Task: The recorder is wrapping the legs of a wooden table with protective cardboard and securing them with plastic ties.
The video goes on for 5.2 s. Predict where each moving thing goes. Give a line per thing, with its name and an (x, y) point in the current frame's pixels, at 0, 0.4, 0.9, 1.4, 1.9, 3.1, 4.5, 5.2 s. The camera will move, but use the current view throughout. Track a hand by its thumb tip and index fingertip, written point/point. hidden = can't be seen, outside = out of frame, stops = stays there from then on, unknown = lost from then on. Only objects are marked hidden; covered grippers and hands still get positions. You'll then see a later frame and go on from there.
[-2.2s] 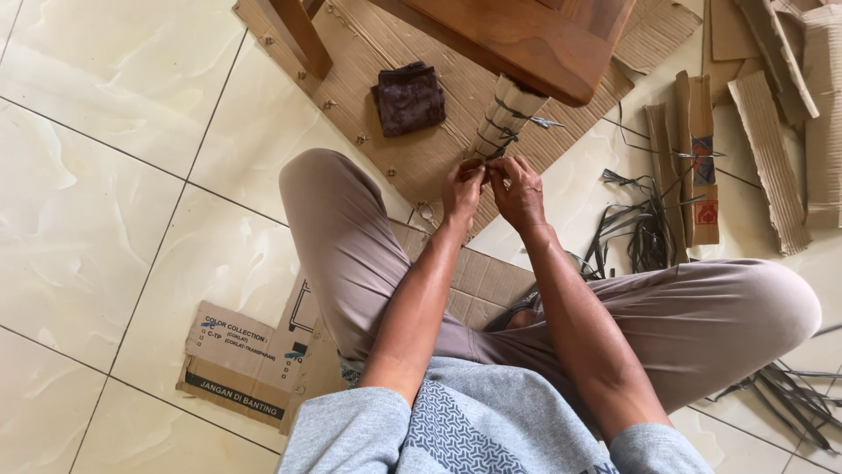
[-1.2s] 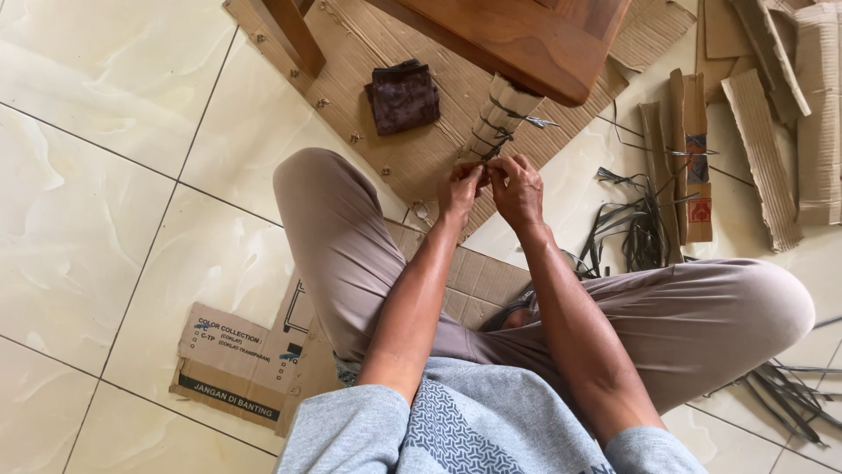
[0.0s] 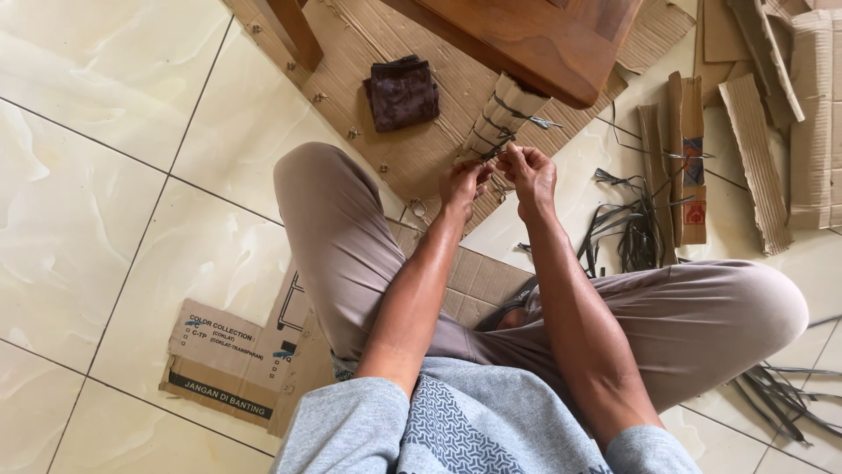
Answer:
black plastic tie: hidden hidden hidden hidden hidden hidden (541, 209) (544, 192)
left hand: (480, 167)/(482, 164) (495, 167)/(496, 171) (502, 162)/(499, 164) (499, 158)/(494, 161) (495, 160)/(492, 166) (505, 160)/(495, 169) (545, 213)/(543, 220) (515, 178)/(515, 189)
right hand: (513, 146)/(510, 152) (510, 150)/(509, 158) (505, 161)/(504, 168) (501, 165)/(500, 173) (509, 164)/(507, 172) (599, 176)/(595, 169) (554, 199)/(554, 192) (563, 198)/(562, 206)

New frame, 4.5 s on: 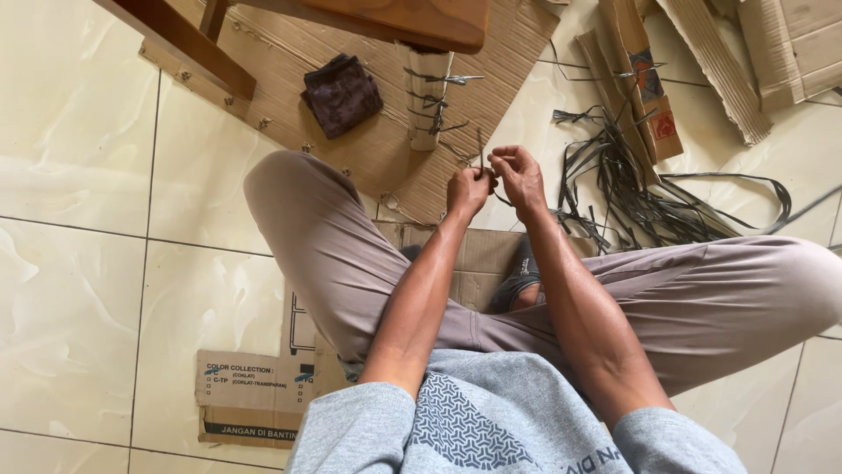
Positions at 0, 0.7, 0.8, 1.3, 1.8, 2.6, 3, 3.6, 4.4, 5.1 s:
black plastic tie: (485, 171) (485, 153) (520, 141) (465, 127) (456, 130) (462, 137) (427, 146) (422, 160) (419, 177) (423, 164)
left hand: (493, 174)/(495, 181) (450, 149)/(457, 160) (435, 147)/(439, 151) (392, 114)/(402, 120) (408, 98)/(411, 100) (398, 128)/(396, 134) (402, 140)/(402, 138) (411, 162)/(408, 167) (423, 173)/(419, 175) (420, 177)/(422, 173)
right hand: (490, 158)/(491, 151) (507, 153)/(510, 161) (524, 140)/(524, 147) (470, 117)/(468, 122) (440, 124)/(438, 110) (443, 136)/(447, 128) (449, 139)/(452, 142) (427, 163)/(427, 166) (422, 188)/(422, 189) (421, 162)/(423, 160)

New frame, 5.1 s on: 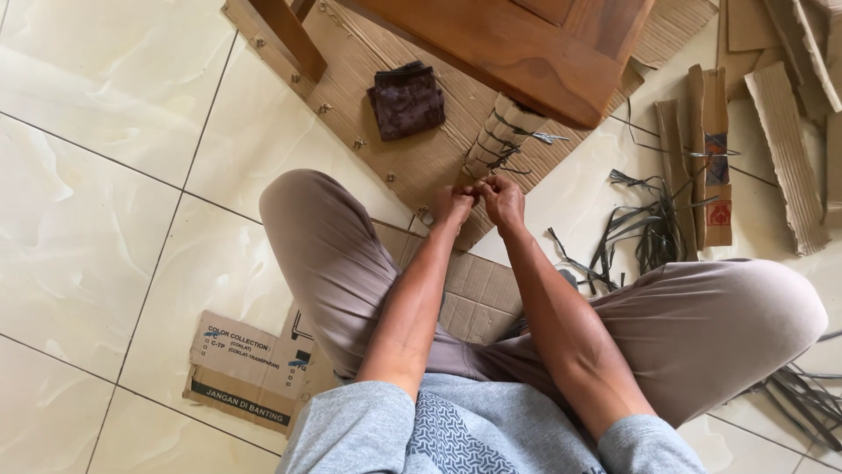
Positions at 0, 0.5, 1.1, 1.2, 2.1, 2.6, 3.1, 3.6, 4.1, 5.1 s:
left hand: (469, 199)/(471, 194) (475, 193)/(470, 193) (469, 179)/(470, 186) (459, 174)/(468, 183) (470, 193)/(471, 194) (471, 186)/(461, 190) (463, 188)/(454, 187) (470, 197)/(470, 181) (475, 185)/(475, 189) (474, 184)/(469, 195)
right hand: (477, 186)/(478, 184) (481, 192)/(478, 184) (478, 187)/(479, 184) (478, 187)/(479, 185) (479, 189)/(476, 186) (488, 185)/(489, 185) (494, 177)/(496, 178) (483, 180)/(484, 176) (485, 192)/(475, 177) (478, 189)/(477, 181)

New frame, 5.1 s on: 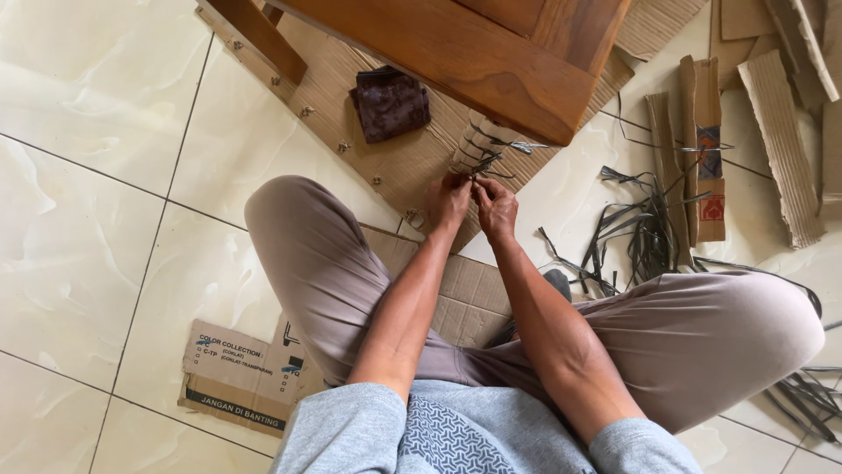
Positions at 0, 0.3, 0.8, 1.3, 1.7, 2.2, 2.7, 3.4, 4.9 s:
black plastic tie: (472, 178) (473, 179) (474, 179) (474, 180) (474, 180) (472, 178) (476, 175) (484, 172) (423, 297)
left hand: (472, 181)/(467, 192) (472, 184)/(466, 191) (472, 181)/(468, 184) (472, 182)/(469, 183) (472, 184)/(468, 184) (471, 188)/(470, 186) (463, 188)/(461, 194) (470, 183)/(463, 187) (385, 68)/(365, 38)
right hand: (476, 186)/(475, 178) (477, 186)/(475, 179) (478, 180)/(481, 180) (477, 186)/(476, 177) (477, 186)/(477, 179) (475, 189)/(474, 180) (490, 178)/(497, 171) (508, 176)/(514, 172) (589, 64)/(588, 27)

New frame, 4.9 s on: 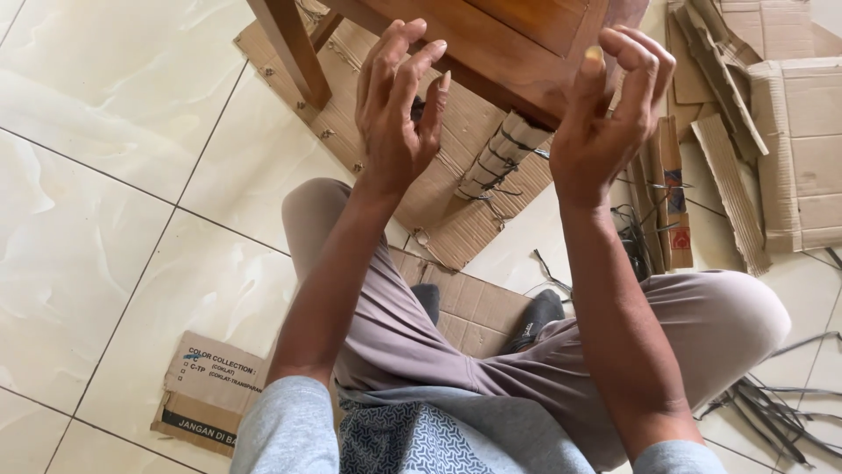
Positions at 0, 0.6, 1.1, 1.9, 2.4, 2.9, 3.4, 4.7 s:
wooden chair: (487, 39) (499, 21) (515, 3) outside (522, 8) outside outside (541, 13)
left hand: (444, 73)/(439, 46) (444, 47)/(438, 26) (402, 32)/(364, 0) outside outside outside (353, 58)/(357, 56) (462, 166)/(431, 123)
right hand: (597, 57)/(594, 40) (660, 43)/(639, 43) outside (576, 54)/outside (540, 67)/(581, 8) (540, 40)/outside (598, 69)/outside (630, 66)/(724, 39)

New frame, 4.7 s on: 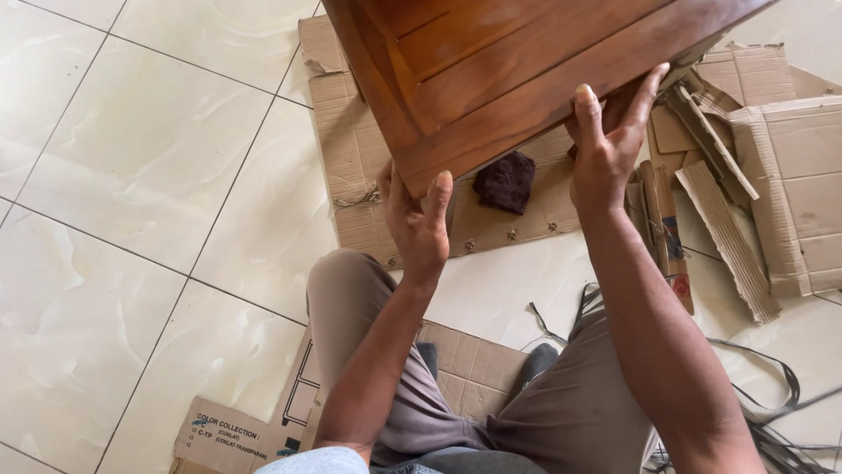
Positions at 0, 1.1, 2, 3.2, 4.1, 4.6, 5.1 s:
wooden chair: (507, 59) (504, 68) (477, 49) stops
folded cardboard strip with red and blue print: (670, 237) (670, 237) (700, 209) (675, 232) (645, 245) (605, 250) (610, 255)
left hand: (444, 180)/(417, 149) (476, 195)/(489, 162) (570, 265)/(569, 259) (593, 289)/(593, 283) (616, 274)/(600, 233) (597, 268)/(594, 264) (569, 280)/(569, 275)
right hand: (582, 94)/(658, 69) (656, 61)/outside (653, 263)/(657, 261) (657, 286)/(667, 288) (584, 310)/(586, 300) (628, 291)/(610, 293) (582, 256)/(581, 258)

